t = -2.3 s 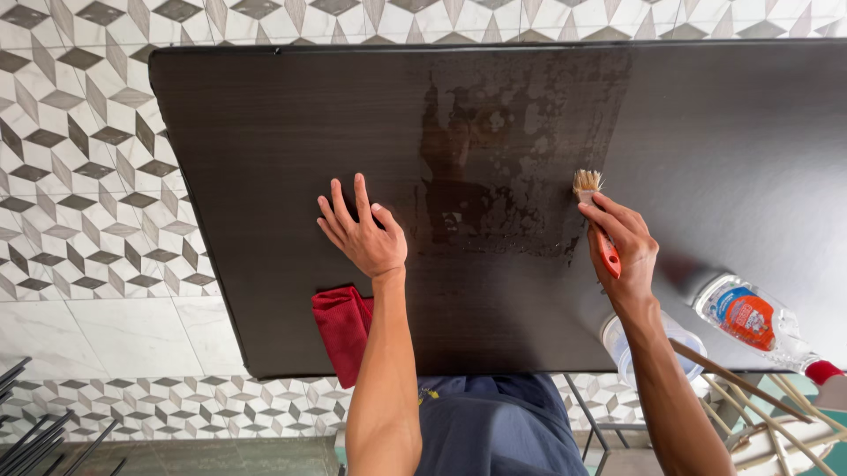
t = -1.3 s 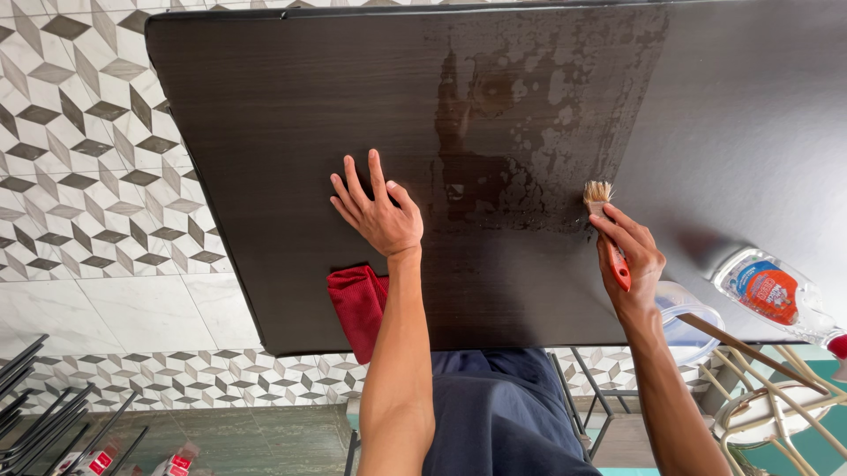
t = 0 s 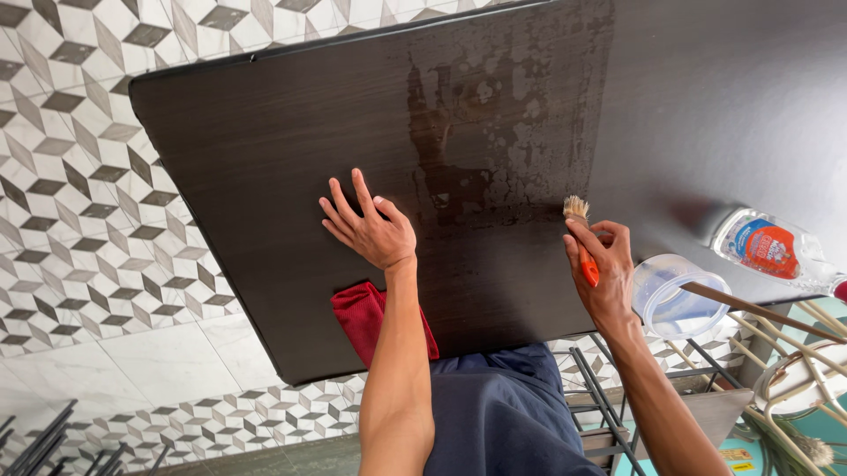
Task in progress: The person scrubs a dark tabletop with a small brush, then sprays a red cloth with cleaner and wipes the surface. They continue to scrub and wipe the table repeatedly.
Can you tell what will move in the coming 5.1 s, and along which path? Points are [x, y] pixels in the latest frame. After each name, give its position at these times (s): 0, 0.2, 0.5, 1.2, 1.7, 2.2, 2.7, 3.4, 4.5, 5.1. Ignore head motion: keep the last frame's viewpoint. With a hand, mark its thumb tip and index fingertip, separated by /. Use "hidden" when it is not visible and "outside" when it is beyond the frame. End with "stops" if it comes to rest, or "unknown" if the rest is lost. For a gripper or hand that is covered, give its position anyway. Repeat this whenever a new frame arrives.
red-handled paintbrush: [582, 241] [576, 238] [557, 237] [515, 246] [478, 252] [450, 257] [433, 266] [442, 239] [433, 121] [433, 71]
left hand: [374, 199]/[355, 169] [376, 199]/[357, 171] [378, 200]/[358, 171] [379, 201]/[359, 172] [377, 203]/[357, 174] [376, 205]/[358, 177] [381, 207]/[361, 178] [388, 209]/[367, 179] [395, 208]/[377, 179] [396, 206]/[378, 177]
right hand: [567, 240]/[572, 222] [560, 232]/[567, 211] [546, 227]/[552, 213] [515, 251]/[508, 239] [472, 249]/[473, 245] [444, 260]/[445, 252] [431, 271]/[425, 261] [435, 254]/[418, 239] [427, 142]/[418, 126] [423, 89]/[420, 72]

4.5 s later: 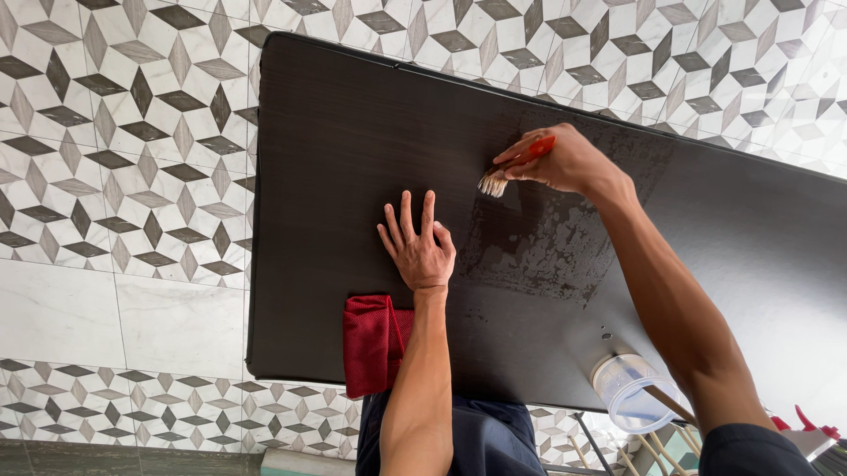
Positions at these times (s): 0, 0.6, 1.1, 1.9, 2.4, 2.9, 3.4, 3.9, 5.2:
red-handled paintbrush: [513, 161] [530, 120] [543, 103] [688, 199] [738, 442] [655, 431] stops
red cloth: [379, 344] [379, 344] [379, 344] [379, 344] [379, 344] [379, 344] [375, 340] [369, 329] [344, 335]
left hand: [434, 224]/[431, 192] [436, 222]/[433, 190] [437, 221]/[434, 190] [435, 214]/[431, 181] [423, 194]/[420, 163] [396, 200]/[397, 178] [382, 295]/[327, 285] [363, 299]/[345, 287] [384, 295]/[356, 286]
right hand: [508, 177]/[500, 161] [523, 133]/[520, 118] [527, 117]/[524, 102] [634, 168]/[640, 142] [689, 385]/[691, 362] [622, 376]/[625, 362] [619, 366]/[609, 361] [579, 360]/[572, 359] [566, 340]/[560, 335]

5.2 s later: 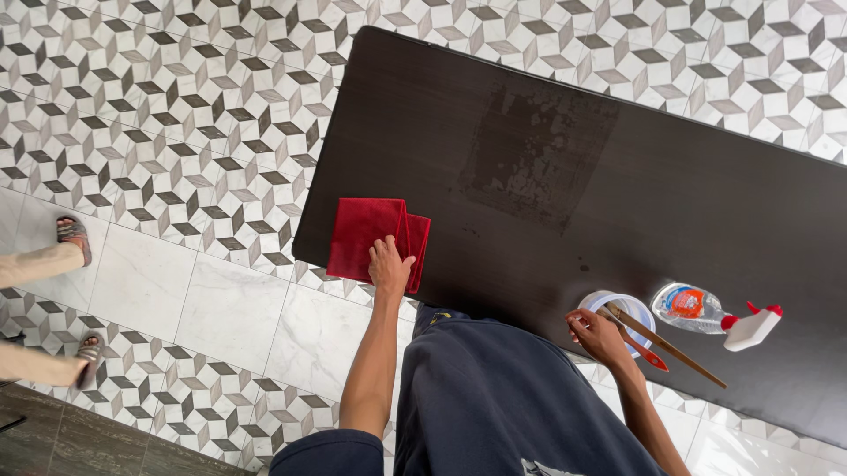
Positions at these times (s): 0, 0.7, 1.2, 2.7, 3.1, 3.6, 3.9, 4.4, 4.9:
red cloth: [377, 242] [374, 242] [377, 246] [401, 238] [408, 239] [415, 240] [444, 227] [516, 222] [549, 202]
left hand: [411, 255]/[391, 241] [397, 256]/[389, 240] [398, 261]/[393, 245] [422, 246]/[405, 220] [405, 234]/[382, 215] [413, 236]/[404, 229] [443, 222]/[440, 207] [513, 211]/[508, 186] [541, 193]/[534, 165]
right hand: [571, 317]/[567, 322] [561, 306]/[561, 309] [561, 301]/[560, 304] [562, 289]/[560, 290] [567, 287]/[565, 289] [563, 282]/[561, 281] [545, 259]/[542, 256] [524, 229]/[533, 206] [686, 228]/[726, 203]

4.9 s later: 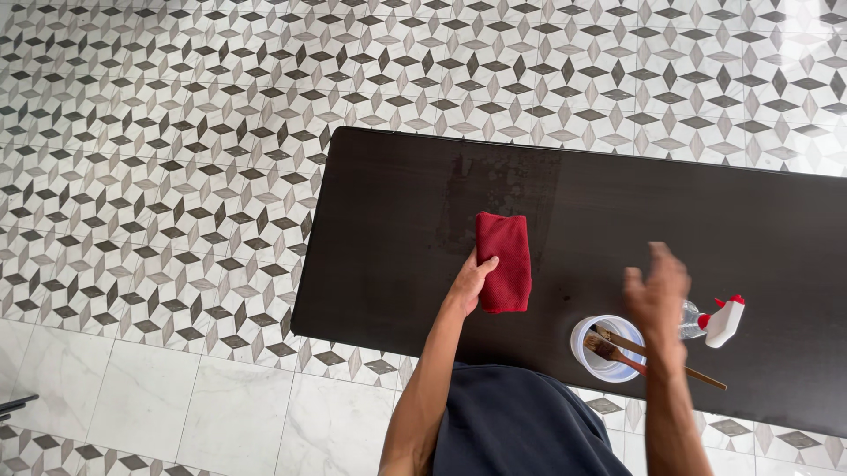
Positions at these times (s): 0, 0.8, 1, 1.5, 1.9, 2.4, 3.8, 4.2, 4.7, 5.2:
red cloth: [503, 262] [494, 245] [489, 241] [478, 230] [477, 218] [490, 215] [492, 218] [496, 217] [499, 221] [482, 223]
clear spray bottle: [696, 320] [694, 321] [695, 321] [727, 306] [709, 290] [552, 309] [530, 303] [528, 301] [528, 302] [568, 271]
left hand: [499, 257]/[491, 236] [484, 238]/[479, 223] [477, 233]/[473, 218] [464, 223]/[458, 211] [462, 211]/[459, 196] [467, 206]/[471, 190] [472, 211]/[474, 195] [476, 211]/[476, 196] [478, 214]/[480, 198] [466, 215]/[463, 202]
right hand: [631, 270]/[656, 244] [706, 319]/[724, 328] [699, 323]/[721, 317] [738, 302]/[762, 295] [740, 270]/[752, 256] [547, 290]/[543, 253] [515, 279]/[506, 269] [516, 282]/[506, 264] [516, 281]/[509, 268] [576, 257]/[594, 237]

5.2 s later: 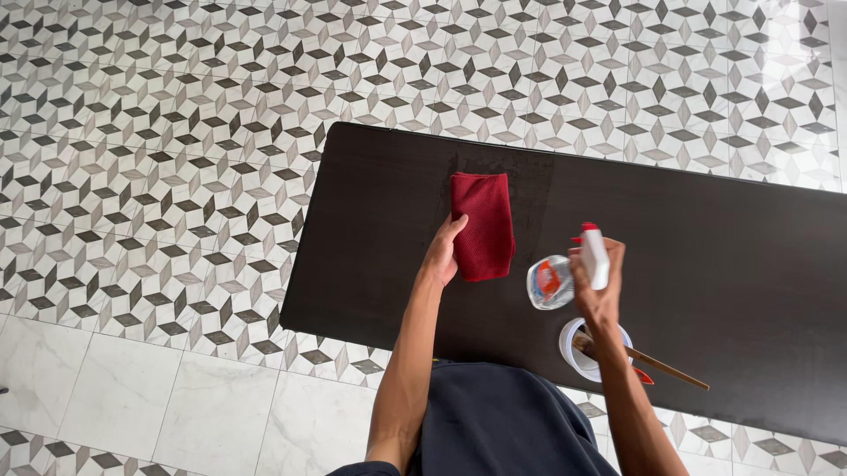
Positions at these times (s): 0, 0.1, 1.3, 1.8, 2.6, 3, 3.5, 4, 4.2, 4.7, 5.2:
red cloth: [482, 226] [478, 228] [431, 257] [452, 257] [483, 260] [494, 230] [499, 180] [485, 194] stops
clear spray bottle: [565, 274] [580, 273] [682, 350] [701, 359] stops
left hand: [467, 216]/[463, 205] [467, 221]/[461, 205] [420, 268]/[417, 235] [438, 260]/[449, 240] [462, 252]/[486, 242] [464, 227]/[481, 217] [472, 185]/[486, 174] [455, 206]/[472, 191] [457, 215]/[472, 194] [480, 202]/[483, 184] [482, 201]/[482, 179]
right hand: [573, 259]/[591, 242] [591, 255]/[609, 244] [695, 344]/[732, 345] [688, 326]/[730, 320] [512, 267]/[504, 253] [521, 232]/[515, 225] [525, 188]/[515, 177] [512, 209]/[500, 190] [512, 216]/[500, 191] [499, 204]/[504, 182] [495, 200]/[500, 183]

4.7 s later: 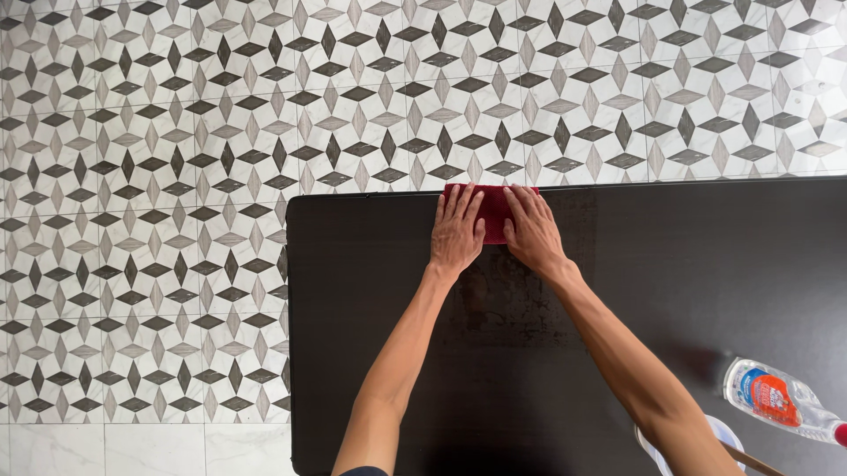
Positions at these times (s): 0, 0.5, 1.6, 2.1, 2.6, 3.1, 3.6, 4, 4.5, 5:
red cloth: [492, 214] [489, 211] [487, 214] [488, 218] [488, 224] [487, 231] [487, 237] [488, 243] [489, 249] [490, 254]
left hand: [481, 220]/[481, 193] [482, 215]/[477, 184] [480, 216]/[476, 187] [479, 221]/[475, 191] [479, 228]/[475, 198] [478, 233]/[473, 204] [479, 239]/[474, 209] [479, 247]/[474, 218] [480, 251]/[475, 223] [481, 257]/[475, 227]

